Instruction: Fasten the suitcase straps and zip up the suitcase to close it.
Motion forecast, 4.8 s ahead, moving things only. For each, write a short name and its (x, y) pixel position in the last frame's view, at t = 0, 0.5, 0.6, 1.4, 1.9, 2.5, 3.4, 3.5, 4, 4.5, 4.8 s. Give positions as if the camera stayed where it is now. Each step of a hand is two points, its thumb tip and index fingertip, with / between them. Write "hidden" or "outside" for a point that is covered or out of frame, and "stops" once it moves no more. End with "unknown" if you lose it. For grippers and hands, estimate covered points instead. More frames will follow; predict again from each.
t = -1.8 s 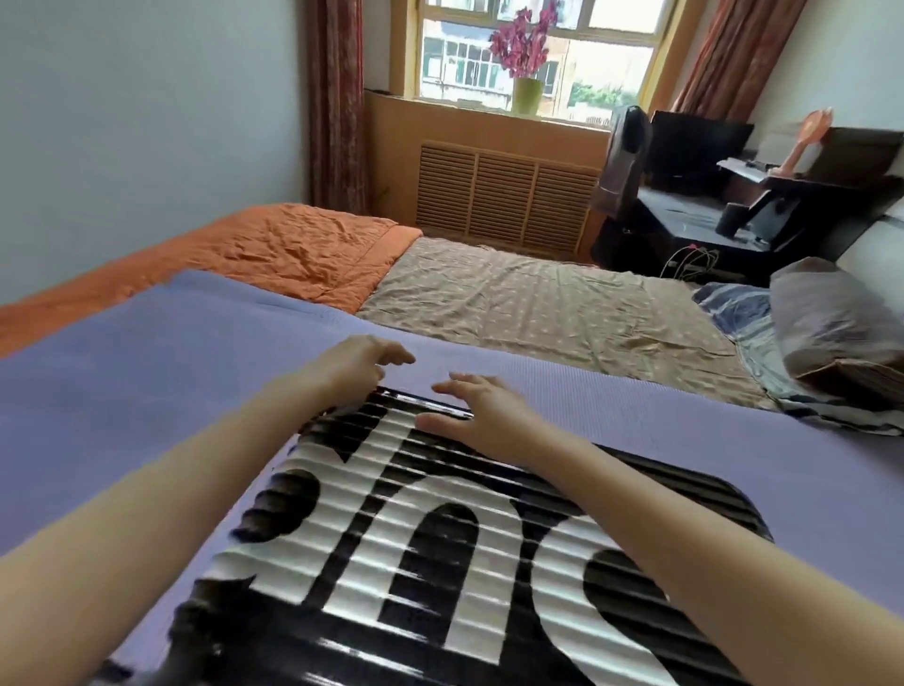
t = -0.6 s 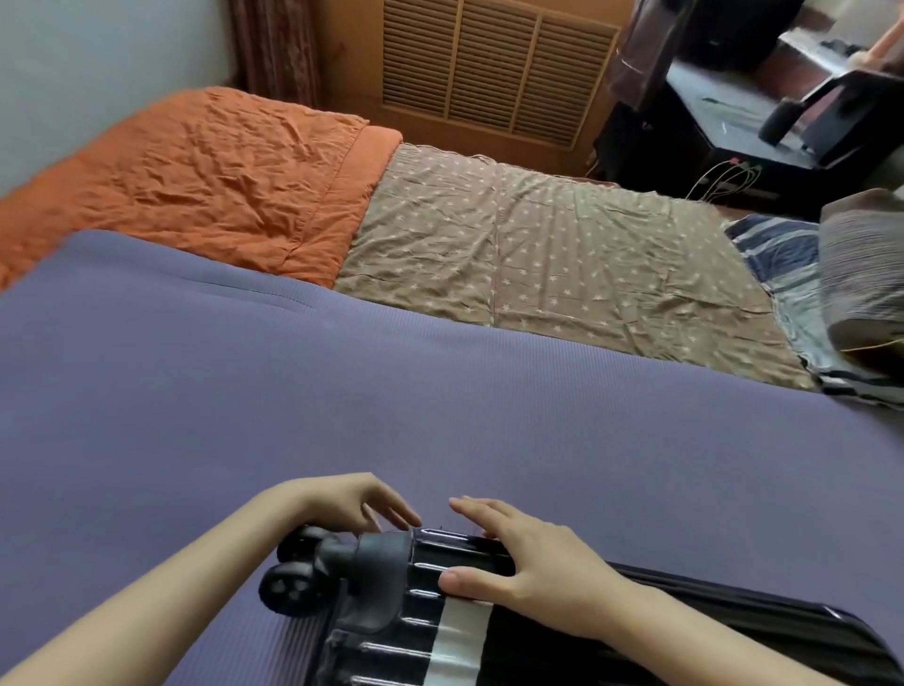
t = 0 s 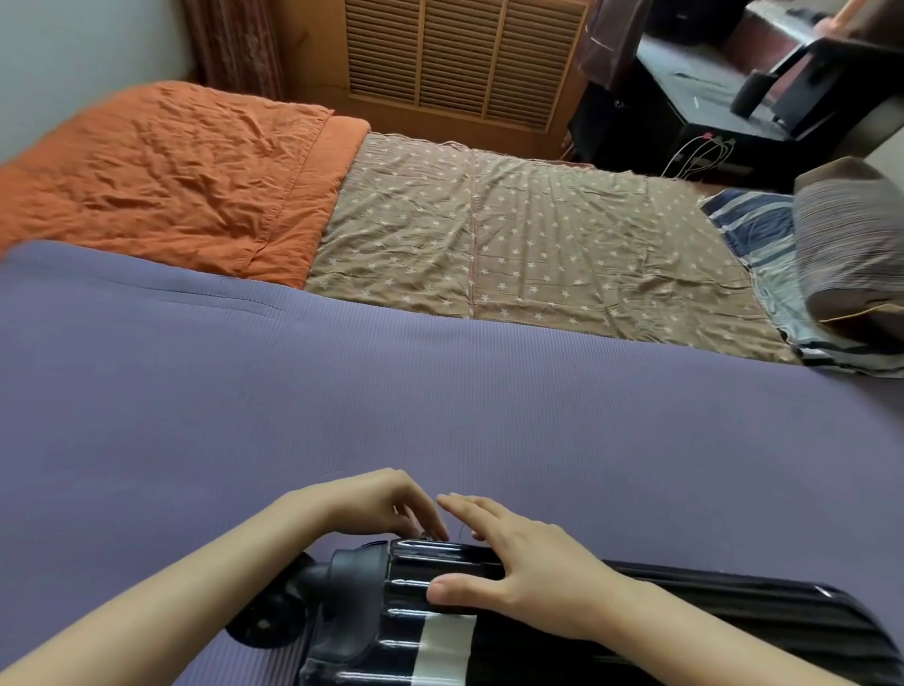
black ribbed suitcase with white lettering: (579, 632) (581, 635) (579, 638) (575, 654) (571, 657) (568, 650) outside outside outside outside outside
left hand: (420, 529)/(450, 531) (418, 526)/(435, 537) (418, 524)/(431, 537) (384, 528)/(386, 538) unknown
right hand: (423, 589)/(427, 487) (424, 587)/(427, 506) (421, 598)/(427, 532) (451, 561)/(465, 553) (302, 628)/(330, 578) (331, 637)/(366, 527) (342, 653)/(386, 559) (341, 658)/(390, 545) (333, 673)/(391, 574) outside/(279, 677) outside/(274, 684)

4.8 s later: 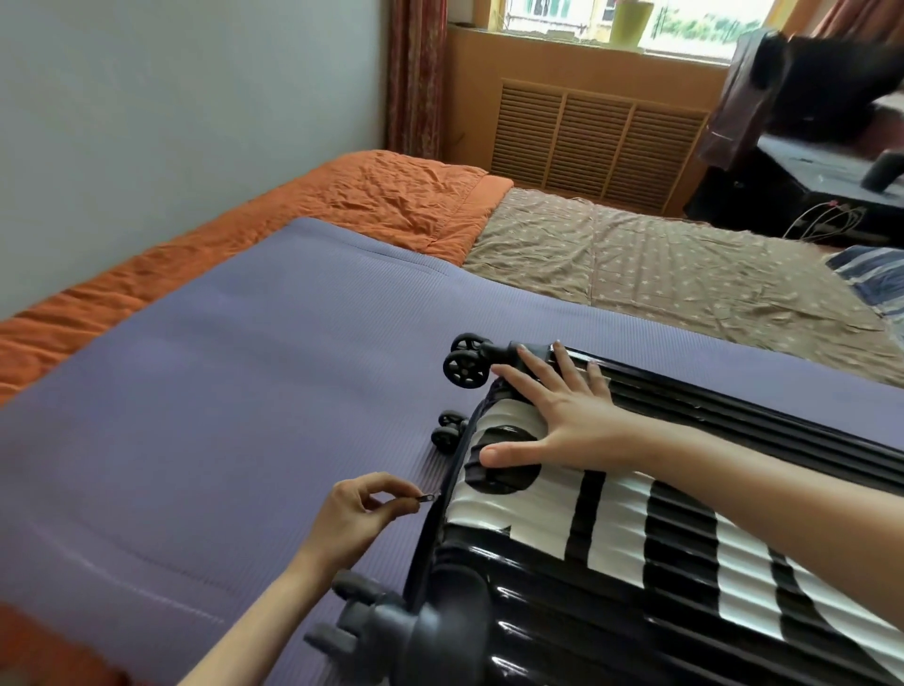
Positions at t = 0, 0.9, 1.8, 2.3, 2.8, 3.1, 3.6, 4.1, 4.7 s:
black ribbed suitcase with white lettering: (650, 530) (718, 656) outside outside outside outside outside outside outside
left hand: (419, 503)/(425, 492) (364, 594)/(370, 618) (365, 678)/outside outside outside outside outside outside outside
right hand: (482, 457)/(486, 361) outside/(426, 532) outside/(437, 537) outside/(440, 570) outside/(517, 633) outside/(512, 628) outside outside outside

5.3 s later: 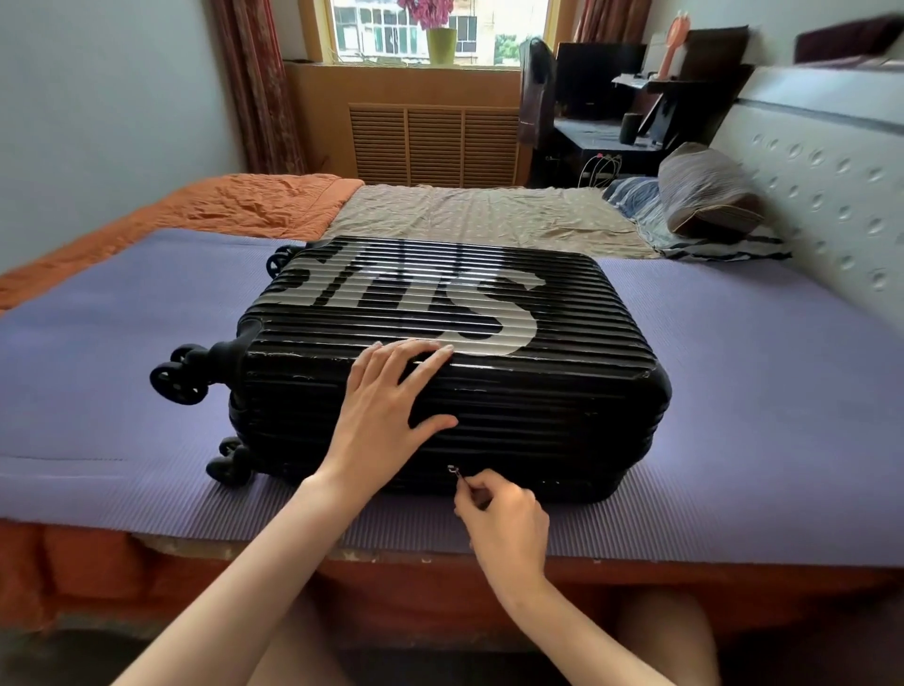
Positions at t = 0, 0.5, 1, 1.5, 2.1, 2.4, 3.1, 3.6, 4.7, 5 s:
black ribbed suitcase with white lettering: (441, 365) (441, 365) (439, 365) (440, 362) (437, 363) (456, 358) (505, 353) (506, 356) (493, 288) (488, 271)
left hand: (457, 416)/(444, 346) (482, 410)/(453, 347) (483, 419)/(455, 352) (483, 418)/(452, 352) (655, 417)/(649, 328) (672, 424)/(672, 364) (672, 422)/(670, 376) (637, 309)/(632, 284) (586, 258)/(562, 251) (572, 258)/(553, 262)
right hand: (458, 479)/(455, 487) (554, 486)/(554, 492) (607, 478)/(607, 484) (635, 476)/(633, 495) (635, 474)/(635, 494) (639, 474)/(639, 494) (657, 433)/(659, 452) (638, 391)/(637, 403) (599, 275)/(585, 257) (581, 277)/(554, 258)

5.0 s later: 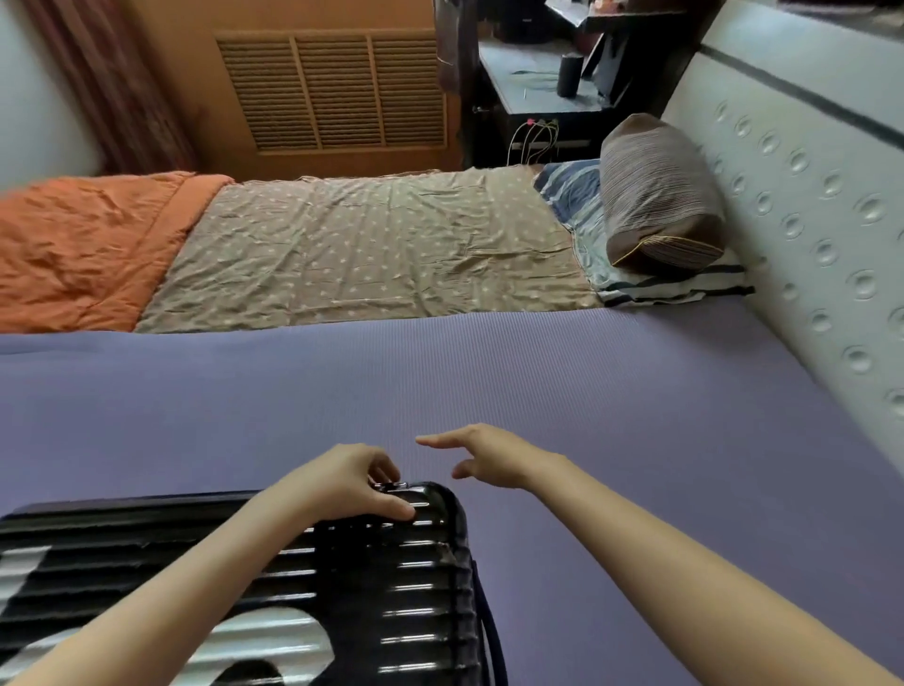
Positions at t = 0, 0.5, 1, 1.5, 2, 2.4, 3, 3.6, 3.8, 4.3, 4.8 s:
black ribbed suitcase with white lettering: (261, 587) (278, 549) (261, 563) (258, 597) (290, 582) (298, 592) (311, 606) (283, 662) (278, 678) outside outside
left hand: (416, 512)/(401, 479) (390, 494)/(371, 475) (374, 499)/(359, 489) (377, 497)/(361, 491) (408, 480)/(406, 474) (429, 506)/(431, 487) (451, 511)/(435, 492) (484, 549)/(471, 485) (475, 542)/(473, 482) (468, 534)/(472, 481) (445, 606)/(452, 520)
right hand: (455, 470)/(417, 434) (416, 478)/(379, 471) (397, 496)/(362, 497) (429, 503)/(397, 497) (427, 490)/(420, 490) (458, 489)/(448, 499) (503, 554)/(482, 556) (508, 634)/(489, 636) (511, 660)/(492, 657) outside/(489, 661) outside/(471, 600)

